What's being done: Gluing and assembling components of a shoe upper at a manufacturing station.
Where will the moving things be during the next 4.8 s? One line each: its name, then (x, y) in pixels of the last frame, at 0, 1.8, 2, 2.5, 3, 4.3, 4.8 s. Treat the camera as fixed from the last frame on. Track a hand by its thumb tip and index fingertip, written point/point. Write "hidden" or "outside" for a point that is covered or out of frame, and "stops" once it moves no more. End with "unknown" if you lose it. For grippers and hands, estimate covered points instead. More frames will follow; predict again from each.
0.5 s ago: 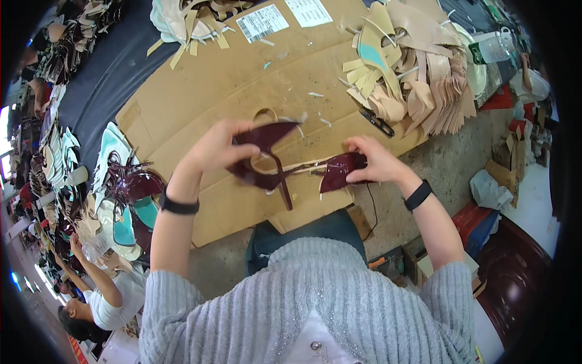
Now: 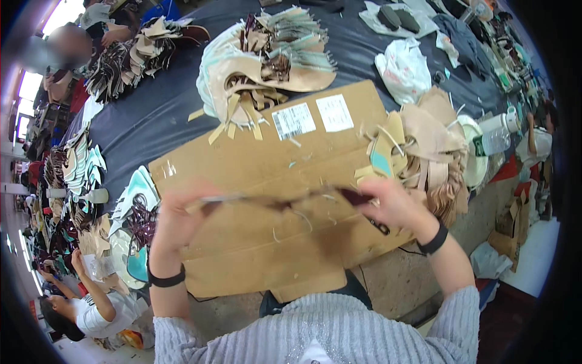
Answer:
burgundy shoe upper with beige lining: (284, 201) (248, 83) stops
burgundy shoe upper with white and teal inside: (138, 202) (138, 202) (142, 195) (141, 209) (159, 159) (296, 201) (276, 197)
left hand: (218, 205)/(221, 194) (155, 209)/(152, 205) (160, 200)/(160, 197) (140, 205)/(141, 207) (183, 234)/(160, 215) (287, 216)/(287, 221) (286, 218)/(292, 228)
right hand: (361, 208)/(358, 196) (213, 215)/(202, 199) (201, 231)/(192, 215) (191, 196)/(191, 190) (169, 148)/(165, 144) (302, 189)/(297, 189) (282, 185)/(283, 176)

